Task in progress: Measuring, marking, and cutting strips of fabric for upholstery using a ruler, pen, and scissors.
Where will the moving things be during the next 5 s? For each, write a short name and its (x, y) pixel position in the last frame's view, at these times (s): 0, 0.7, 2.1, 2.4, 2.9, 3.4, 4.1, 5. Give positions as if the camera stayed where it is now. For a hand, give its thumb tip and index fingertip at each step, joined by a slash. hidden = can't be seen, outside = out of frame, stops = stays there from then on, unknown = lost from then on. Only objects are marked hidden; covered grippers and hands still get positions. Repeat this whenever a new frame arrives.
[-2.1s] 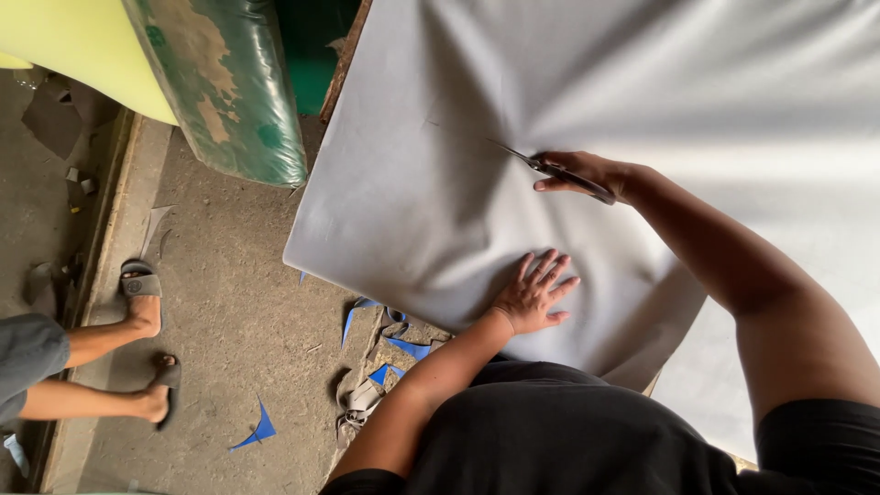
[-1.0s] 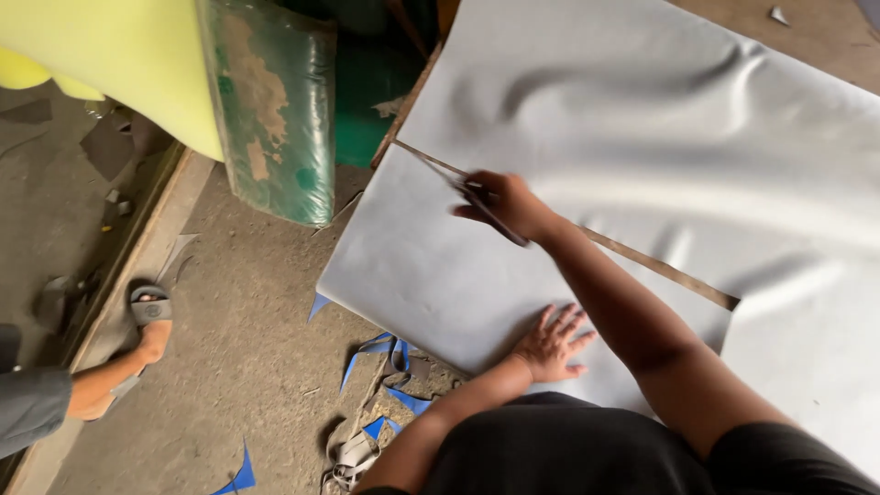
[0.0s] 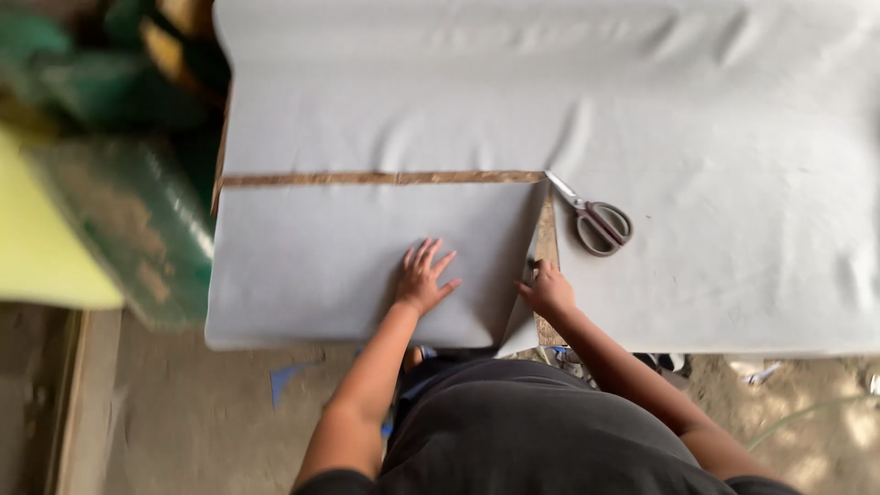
black vinyl panel with grey backing: (378, 261) (384, 247) (413, 211) (419, 230) (432, 237) (434, 238) (466, 179) (444, 200)
left hand: (459, 277)/(453, 251) (334, 215)/(317, 181) (315, 263)/(318, 261) (313, 288)/(318, 288) (375, 176)/(374, 158) (371, 184)/(363, 170) (398, 134)/(388, 132) (365, 203)/(348, 181)
right hand: (516, 282)/(538, 267) (524, 211)/(536, 194) (588, 263)/(575, 252) (600, 270)/(592, 256) (588, 287)/(602, 292) (586, 288)/(607, 295) (670, 202)/(650, 206) (495, 274)/(495, 277)

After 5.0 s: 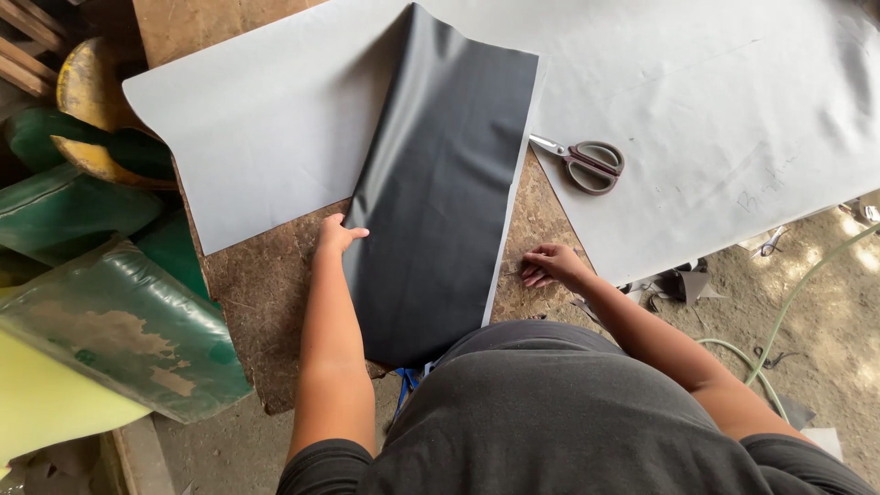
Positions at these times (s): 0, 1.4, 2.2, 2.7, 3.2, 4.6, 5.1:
dark-handled scissors: (584, 162) (584, 162) (584, 162) (584, 162) (575, 153) outside outside
large grey vinyl sheet: (591, 83) (591, 83) (591, 83) (591, 83) (591, 83) (637, 78) (639, 89)
black vinyl panel with grey backing: (440, 199) (454, 203) (544, 187) (659, 54) outside stops
left hand: (368, 233)/(340, 217) (428, 161)/(430, 161) (708, 114)/(694, 113) (602, 32)/(598, 23) (604, 155)/(562, 153) (599, 252)/(572, 250) (574, 256)/(569, 259)
right hand: (523, 254)/(523, 257) (575, 156)/(551, 165) (827, 100)/(868, 51) outside outside outside outside

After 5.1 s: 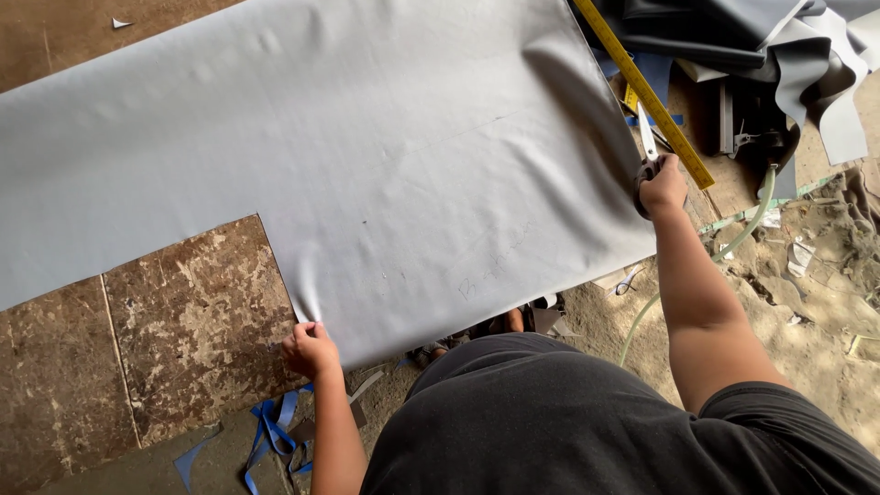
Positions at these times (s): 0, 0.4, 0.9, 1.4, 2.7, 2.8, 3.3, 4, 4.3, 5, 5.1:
dark-handled scissors: (650, 165) (659, 170) (662, 227) (689, 211) (703, 86) (691, 89) (688, 78) (637, 110) (609, 132) (525, 162) (507, 168)
large grey vinyl sheet: (385, 151) (371, 157) (386, 173) (397, 169) (446, 140) (444, 144) (432, 157) (415, 171) (406, 180) (417, 153) (410, 153)
left hand: (320, 323)/(312, 326) (322, 311)/(304, 316) (297, 344)/(295, 360) (302, 350)/(291, 354) (639, 140)/(611, 151) (632, 140)/(611, 152) (624, 145)/(619, 149) (636, 145)/(633, 146) (643, 157)/(642, 156) (677, 176)/(676, 178) (678, 179)/(678, 180)
right hand: (646, 177)/(661, 161) (642, 175)/(661, 167) (648, 237)/(659, 214) (675, 226)/(679, 203) (681, 105)/(690, 112) (670, 105)/(676, 116) (675, 105)/(662, 104) (635, 127)/(620, 127) (601, 147)/(591, 145) (520, 183)/(519, 176) (501, 188)/(503, 181)

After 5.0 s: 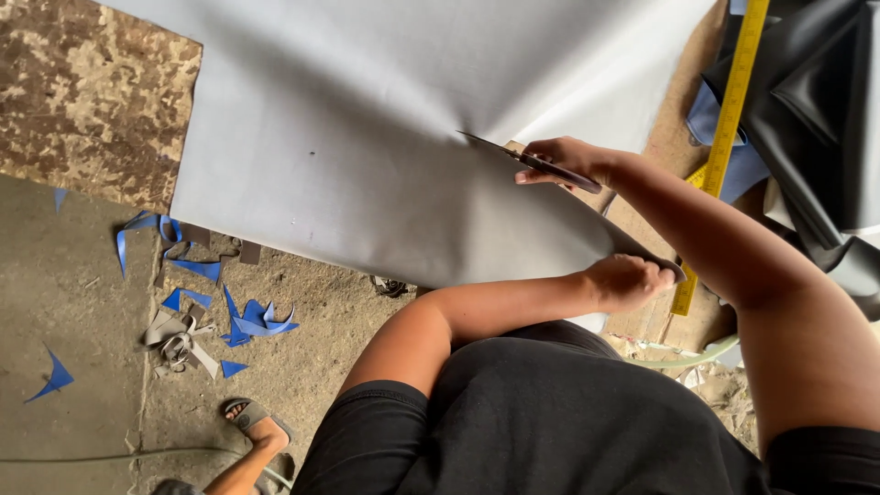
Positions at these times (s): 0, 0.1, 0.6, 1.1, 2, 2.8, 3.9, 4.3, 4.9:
dark-handled scissors: (539, 164) (518, 156) (436, 126) (428, 113) (310, 73) (499, 153) (497, 14) (384, 164) (320, 249)
large grey vinyl sheet: (440, 62) (426, 53) (383, 15) outside stops
grey vinyl panel with black reverse: (378, 193) (375, 191) (346, 188) (358, 182) (358, 182) (393, 212) (323, 157) outside outside
left hand: (657, 287)/(655, 287) (655, 290)/(654, 291) (639, 321)/(635, 318) (494, 195)/(519, 160) (490, 207)/(506, 165) (487, 208)/(493, 192) (142, 18)/outside (238, 121)/(250, 67) (312, 87)/(316, 35)
right hand: (517, 181)/(525, 170) (495, 172)/(506, 162) (411, 144)/(427, 132) (395, 126)/(420, 118) (281, 87)/(307, 84) (486, 164)/(498, 136) (522, 16)/(520, 29) unknown

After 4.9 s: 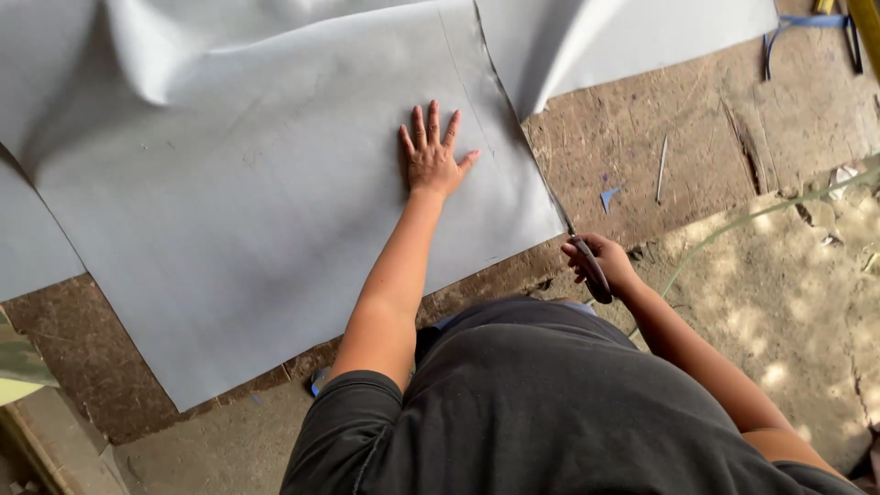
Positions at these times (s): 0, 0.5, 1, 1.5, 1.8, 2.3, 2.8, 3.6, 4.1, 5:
dark-handled scissors: (586, 261) (612, 330) (603, 373) (581, 364) (577, 364) (577, 364) (572, 330) (578, 315) (573, 307) (570, 299)
grey vinyl panel with black reverse: (296, 193) (323, 258) (339, 269) (339, 277) (340, 278) (346, 283) (353, 293) (371, 298) (369, 294) (364, 281)
left hand: (479, 151)/(457, 111) (529, 301)/(530, 258) (529, 297)/(536, 290) (543, 310)/(546, 305) (543, 311)/(546, 308) (548, 329)/(553, 322) (558, 350)/(559, 351) (561, 380)/(566, 377) (533, 356)/(539, 344) (529, 359)/(516, 327)
right hand: (563, 246)/(570, 243) (593, 324)/(594, 320) (585, 370)/(580, 361) (562, 348)/(559, 349) (560, 348)/(559, 350) (559, 347)/(558, 350) (552, 316)/(554, 312) (553, 297)/(557, 303) (554, 287)/(554, 296) (550, 273)/(550, 284)

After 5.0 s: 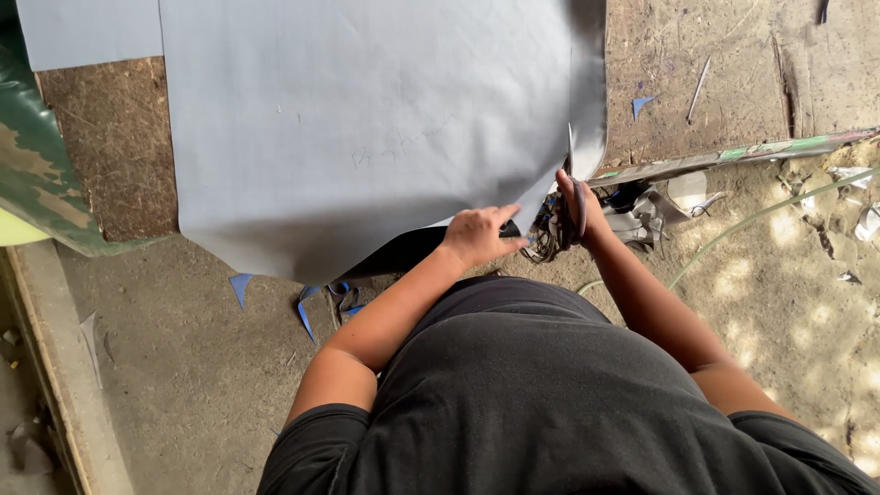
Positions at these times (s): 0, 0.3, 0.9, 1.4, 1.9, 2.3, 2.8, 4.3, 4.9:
dark-handled scissors: (575, 199) (574, 198) (572, 197) (573, 188) (585, 159) (590, 152) (589, 125) hidden (869, 16)
grey vinyl panel with black reverse: (378, 124) (376, 114) (379, 123) (375, 124) (378, 129) (379, 131) (372, 128) (572, 68) (616, 70)
left hand: (523, 241)/(516, 212) (495, 221)/(497, 214) (495, 226)/(503, 211) (489, 225)/(518, 208) (480, 231)/(514, 220) (477, 232)/(510, 226) (470, 227)/(502, 224) (539, 194)/(519, 153) (569, 178)/(550, 154)
right hand: (561, 163)/(558, 185) (559, 169)/(558, 191) (565, 166)/(562, 188) (565, 152)/(561, 174) (574, 124)/(567, 153) (579, 110)/(575, 136) (572, 82)/(569, 113) (747, 95)/(755, 84) outside

